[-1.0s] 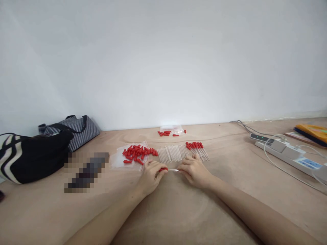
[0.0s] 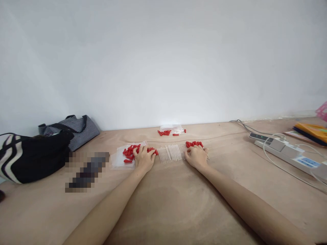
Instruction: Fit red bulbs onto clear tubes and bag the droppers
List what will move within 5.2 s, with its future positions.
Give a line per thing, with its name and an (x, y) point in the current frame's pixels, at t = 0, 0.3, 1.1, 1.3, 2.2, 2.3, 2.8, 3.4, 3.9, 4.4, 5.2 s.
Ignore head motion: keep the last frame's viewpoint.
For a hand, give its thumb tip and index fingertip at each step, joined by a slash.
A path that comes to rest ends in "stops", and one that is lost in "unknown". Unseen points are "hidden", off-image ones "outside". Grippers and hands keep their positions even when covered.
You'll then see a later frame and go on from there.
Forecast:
red rubber bulb: hidden (155, 152) (162, 173) (162, 175) (165, 170) (165, 170) (162, 174) (164, 174) (165, 176) (164, 165) (190, 147)
clear glass tube: hidden hidden (179, 172) (179, 172) (175, 171) (175, 171) (173, 173) (174, 174) (174, 176) (176, 166) (195, 154)
left hand: (154, 153)/(156, 152) (154, 154)/(155, 154) (158, 176)/(163, 174) (161, 178)/(165, 173) (166, 171)/(169, 172) (165, 172)/(169, 173) (167, 174)/(168, 175) (168, 174)/(169, 176) (170, 176)/(171, 178) (165, 172)/(165, 164) (150, 161)/(150, 158)
right hand: (187, 151)/(188, 153) (188, 150)/(189, 154) (184, 171)/(186, 174) (183, 174)/(182, 171) (180, 171)/(178, 174) (179, 172)/(177, 174) (180, 172)/(175, 174) (176, 173)/(177, 180) (173, 172)/(174, 180) (181, 168)/(180, 170) (195, 152)/(197, 154)

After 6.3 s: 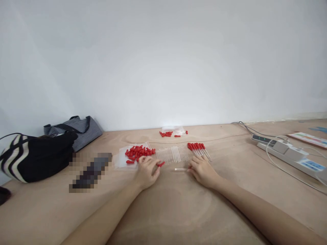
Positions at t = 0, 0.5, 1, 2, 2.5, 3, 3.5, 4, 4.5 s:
red rubber bulb: (160, 164) (167, 177) (166, 170) (166, 175) (166, 177) (165, 173) (201, 145) (202, 146) hidden
clear glass tube: (182, 169) (182, 174) (177, 170) (176, 175) (176, 176) (176, 172) (205, 152) (206, 153) hidden
left hand: (157, 164)/(160, 159) (170, 179)/(171, 175) (167, 171)/(168, 171) (170, 176)/(170, 178) (171, 177)/(171, 179) (171, 172)/(170, 175) (152, 161)/(152, 159) (148, 161)/(148, 158) (154, 153)/(153, 152)
right hand: (188, 166)/(190, 168) (185, 174)/(184, 173) (183, 171)/(183, 174) (180, 173)/(180, 179) (177, 173)/(179, 182) (180, 172)/(180, 175) (206, 151)/(204, 154) (205, 153)/(205, 153) (187, 152)/(189, 156)

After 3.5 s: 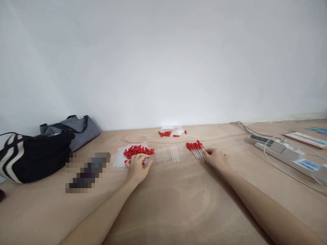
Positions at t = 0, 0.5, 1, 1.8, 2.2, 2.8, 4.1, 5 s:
red rubber bulb: hidden hidden hidden (156, 154) (163, 176) (165, 170) (165, 176) (168, 180)
clear glass tube: hidden hidden hidden (178, 162) (180, 173) (176, 169) (174, 176) (175, 180)
left hand: (150, 161)/(150, 158) (146, 161)/(146, 158) (152, 153)/(152, 152) (153, 153)/(154, 153) (159, 177)/(163, 174) (165, 172)/(167, 172) (168, 176)/(169, 180) (172, 181)/(174, 181)
right hand: (204, 151)/(203, 153) (203, 152)/(203, 153) (186, 152)/(188, 155) (182, 161)/(184, 164) (186, 174)/(187, 174) (182, 169)/(182, 172) (179, 175)/(178, 180) (175, 175)/(178, 188)

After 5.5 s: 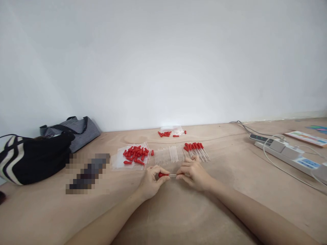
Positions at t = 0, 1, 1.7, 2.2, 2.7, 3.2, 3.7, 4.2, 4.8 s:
red rubber bulb: (163, 176) (187, 147) (187, 146) hidden hidden hidden hidden hidden hidden
clear glass tube: (174, 176) (191, 154) (191, 153) hidden hidden hidden hidden hidden hidden
red rubber bulb: (152, 153) (152, 153) (152, 153) (152, 153) (151, 151) (165, 178) (164, 174) (164, 174) (165, 178)
clear glass tube: hidden hidden hidden hidden (181, 148) (181, 173) (178, 170) (174, 174) (174, 178)
left hand: (169, 177)/(169, 176) (153, 164)/(153, 160) (149, 162)/(149, 160) (151, 157)/(152, 155) (150, 153)/(150, 153) (160, 179)/(163, 177) (166, 175)/(169, 176) (166, 174)/(169, 176) (168, 178)/(169, 181)
right hand: (177, 176)/(179, 179) (189, 152)/(191, 159) (188, 150)/(191, 156) (185, 151)/(186, 155) (183, 151)/(184, 154) (186, 175)/(186, 173) (183, 170)/(182, 173) (177, 176)/(175, 179) (177, 177)/(177, 182)

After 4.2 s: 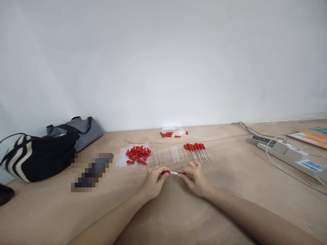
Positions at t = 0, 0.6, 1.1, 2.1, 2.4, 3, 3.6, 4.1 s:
red rubber bulb: (167, 173) (167, 177) (168, 179) (186, 147) (185, 147) hidden hidden hidden
clear glass tube: (176, 174) (176, 178) (176, 179) (190, 154) (189, 154) hidden hidden hidden
red rubber bulb: hidden hidden hidden hidden hidden hidden (164, 161) (166, 178)
clear glass tube: hidden hidden hidden hidden hidden hidden (182, 159) (182, 172)
left hand: (168, 174)/(171, 175) (171, 178)/(171, 180) (172, 181)/(172, 182) (149, 161)/(149, 158) (146, 159)/(147, 156) (152, 149)/(149, 147) (161, 161)/(161, 162) (167, 181)/(171, 175)
right hand: (179, 175)/(177, 178) (179, 176)/(179, 181) (177, 175)/(178, 186) (189, 153)/(189, 156) (189, 155)/(189, 155) (185, 152)/(187, 155) (185, 160)/(187, 163) (186, 175)/(185, 169)

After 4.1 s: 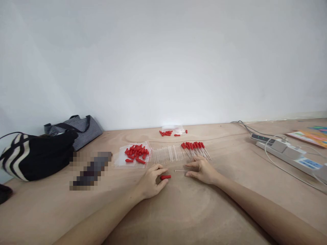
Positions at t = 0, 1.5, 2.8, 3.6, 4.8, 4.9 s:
red rubber bulb: (166, 177) (167, 177) (193, 145) hidden hidden hidden
clear glass tube: (181, 171) (176, 177) (198, 153) hidden hidden hidden
red rubber bulb: hidden hidden hidden (148, 159) (163, 176) (163, 174)
left hand: (166, 180)/(170, 173) (171, 177)/(171, 181) (148, 164)/(150, 156) (148, 160)/(152, 160) (162, 175)/(167, 176) (163, 174)/(166, 176)
right hand: (186, 174)/(184, 168) (178, 175)/(178, 181) (198, 151)/(197, 156) (185, 149)/(186, 153) (184, 174)/(183, 170) (183, 173)/(183, 174)

